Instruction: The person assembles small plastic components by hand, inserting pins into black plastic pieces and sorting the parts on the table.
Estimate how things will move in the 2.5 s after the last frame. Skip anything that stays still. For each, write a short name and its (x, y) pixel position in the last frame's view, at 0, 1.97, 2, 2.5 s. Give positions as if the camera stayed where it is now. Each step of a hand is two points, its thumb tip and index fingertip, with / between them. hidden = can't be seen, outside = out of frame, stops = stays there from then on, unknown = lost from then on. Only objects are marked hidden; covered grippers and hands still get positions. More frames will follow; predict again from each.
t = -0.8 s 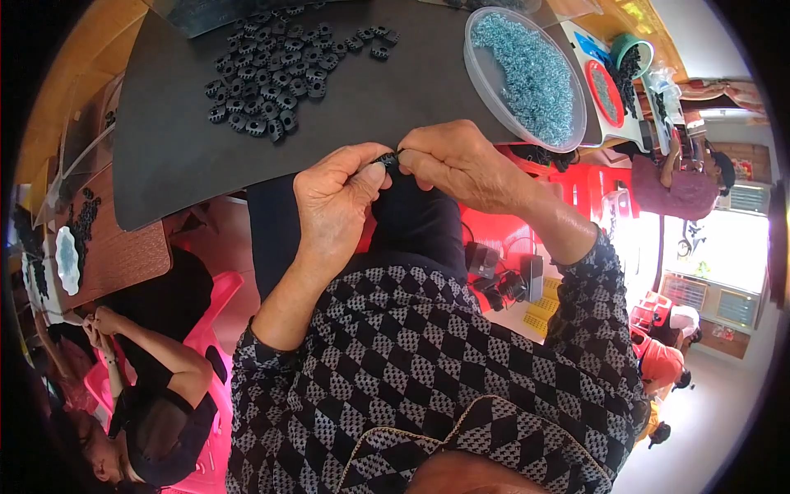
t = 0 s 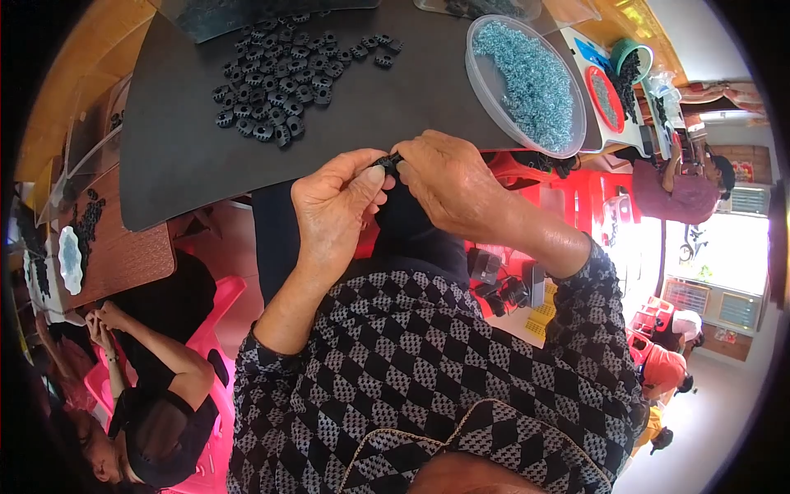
small black plastic clip piece: (389, 164) (483, 35) (495, 21) hidden
left hand: (379, 168)/(384, 155) (340, 124)/(341, 104) (333, 120)/(336, 98) (323, 102)/(320, 75)
right hand: (411, 173)/(411, 171) (470, 59)/(482, 29) (482, 41)/(495, 14) outside

